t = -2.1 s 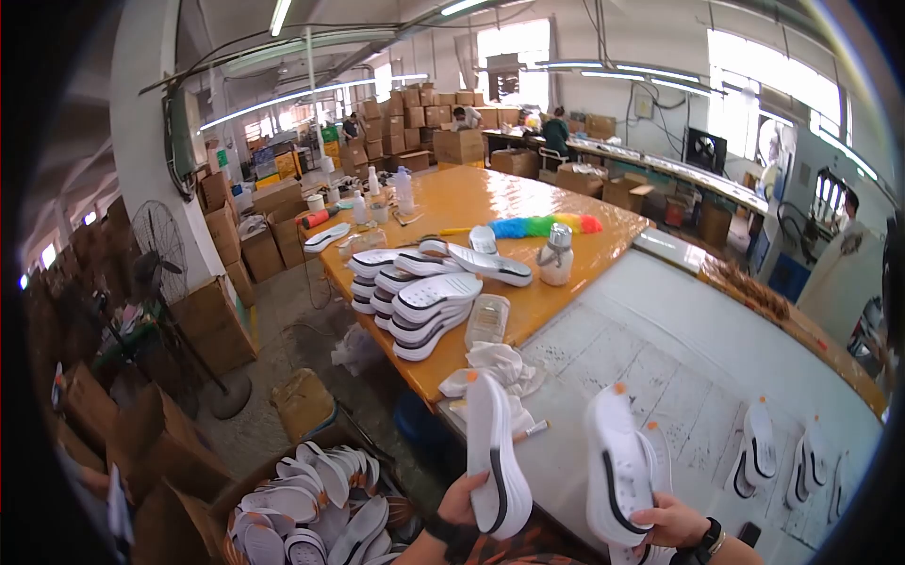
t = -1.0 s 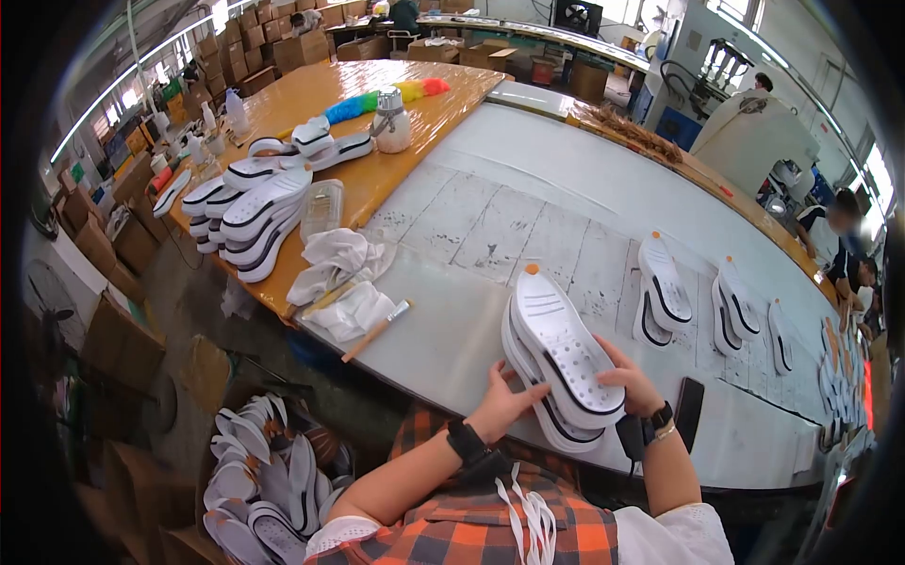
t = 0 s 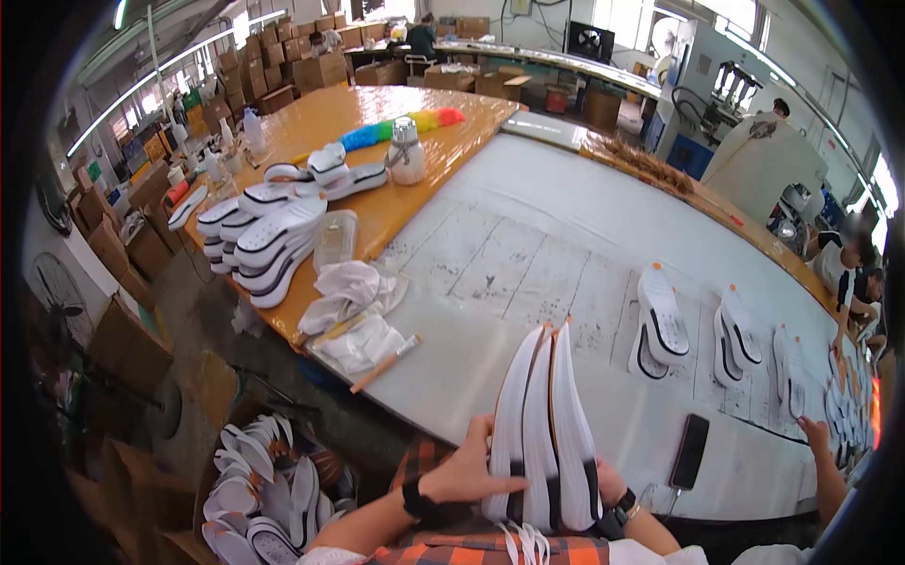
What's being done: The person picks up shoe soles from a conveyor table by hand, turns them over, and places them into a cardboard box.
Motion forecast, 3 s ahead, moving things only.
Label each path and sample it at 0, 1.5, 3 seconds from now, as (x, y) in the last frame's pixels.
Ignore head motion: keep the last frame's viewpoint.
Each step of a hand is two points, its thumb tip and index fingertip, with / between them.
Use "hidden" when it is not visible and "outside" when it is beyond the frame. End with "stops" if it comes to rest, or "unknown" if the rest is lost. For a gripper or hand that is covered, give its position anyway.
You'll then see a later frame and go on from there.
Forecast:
stack of white soles with black stripes: (543, 431) (241, 493) (248, 416)
left hand: (525, 483)/(503, 422) (232, 513)/(236, 479) (303, 417)/(283, 403)
right hand: (576, 474)/(563, 450) (485, 453)/(469, 441) (479, 462)/(469, 459)

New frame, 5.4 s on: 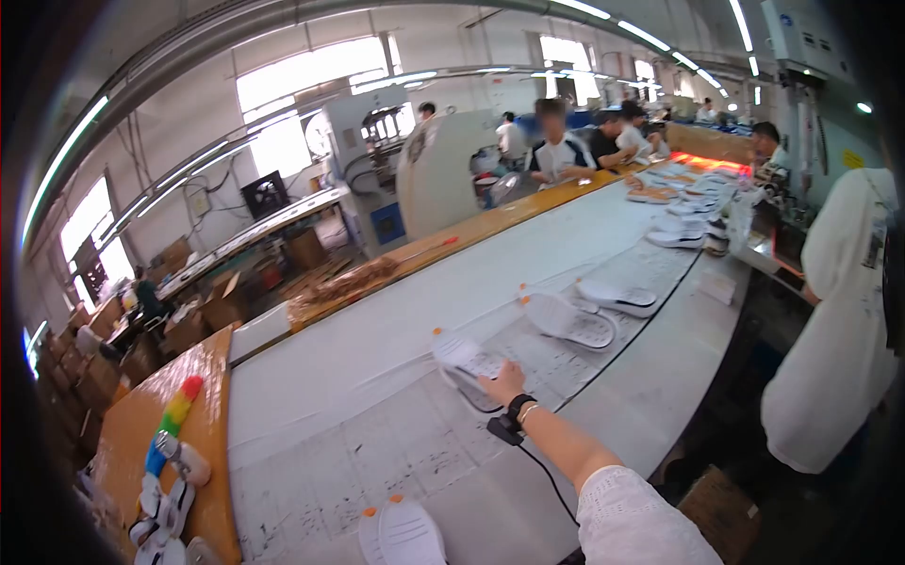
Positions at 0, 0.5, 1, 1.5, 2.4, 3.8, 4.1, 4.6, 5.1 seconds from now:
stack of white soles with orange tips: hidden (416, 556) outside outside outside outside outside outside outside
pair of white soles with orange tips: hidden (464, 379) (389, 502) hidden hidden hidden hidden hidden hidden

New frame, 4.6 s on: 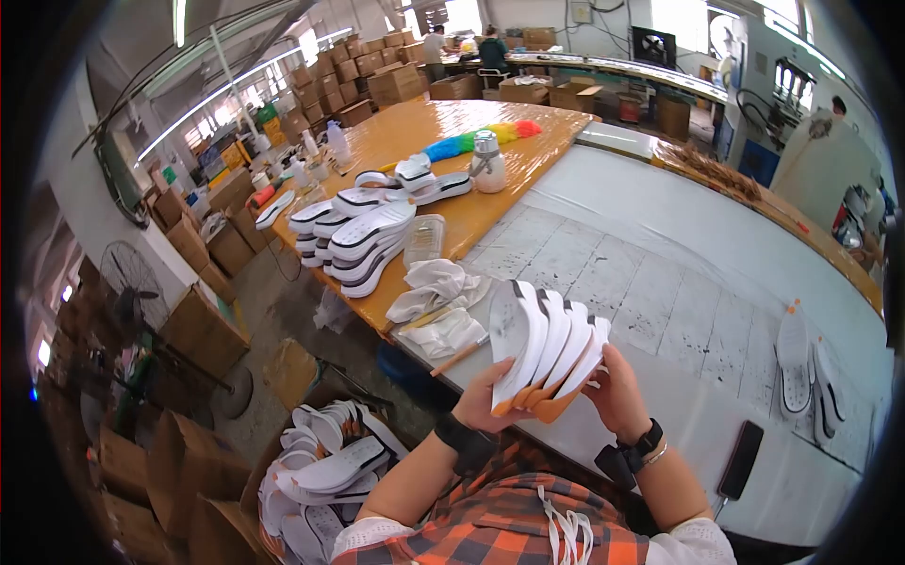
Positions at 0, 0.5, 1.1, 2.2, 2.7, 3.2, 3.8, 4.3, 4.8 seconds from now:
stack of white soles with orange tips: (549, 350) (511, 351) (418, 333) (602, 368) stops
single white sole with orange tip: hidden hidden hidden (538, 403) (553, 338) (494, 442) (507, 449) (510, 363) (444, 266)
left hand: (509, 363)/(540, 360) (484, 399)/(516, 377) (395, 356)/(434, 337) (497, 412)/(553, 393) (471, 357)/(521, 340) (503, 401)/(526, 407) (521, 416)/(534, 429) (480, 371)/(494, 350) (436, 337)/(448, 314)
right hand: (603, 353)/(588, 344) (581, 377)/(560, 357) (470, 379)/(474, 325) (662, 393)/(672, 365) (611, 423)/(640, 366) (542, 435)/(534, 391) (531, 402)/(536, 382) (522, 444)/(529, 395) (589, 419)/(590, 382)

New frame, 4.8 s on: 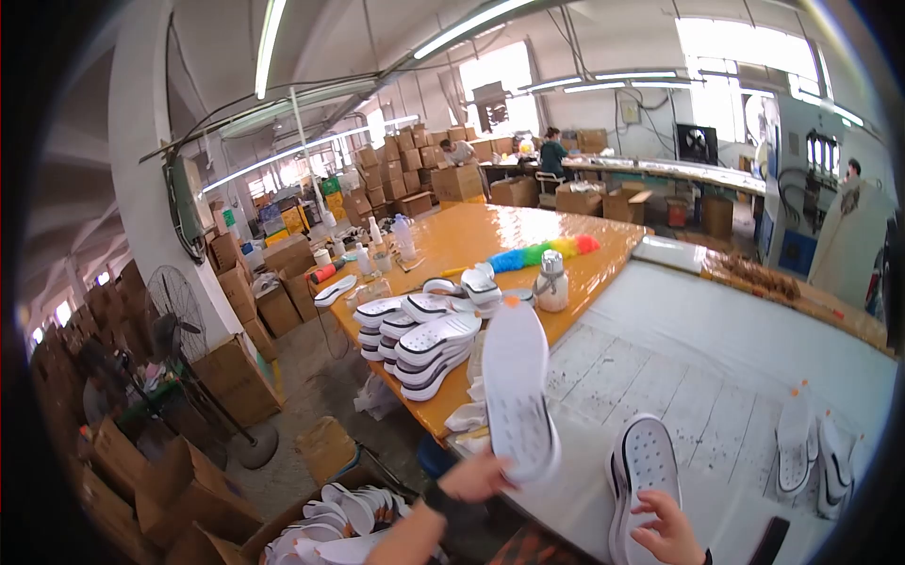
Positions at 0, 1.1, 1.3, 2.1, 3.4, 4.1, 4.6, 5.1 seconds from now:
stack of white soles with orange tips: (645, 483) (560, 473) (441, 477) (257, 543) (263, 559) outside hidden hidden
left hand: (504, 455)/(516, 434) (557, 531)/(563, 501) (451, 526)/(451, 504) (293, 539)/(280, 540) (288, 564)/(290, 549) outside (521, 501)/(523, 487) (606, 509)/(614, 498)
right hand: (636, 530)/(641, 499) (589, 548)/(599, 509) (550, 550)/(543, 525) (578, 550)/(567, 544) (563, 554)/(554, 550) (564, 553)/(556, 550) (635, 528)/(631, 516) (765, 463)/(764, 465)

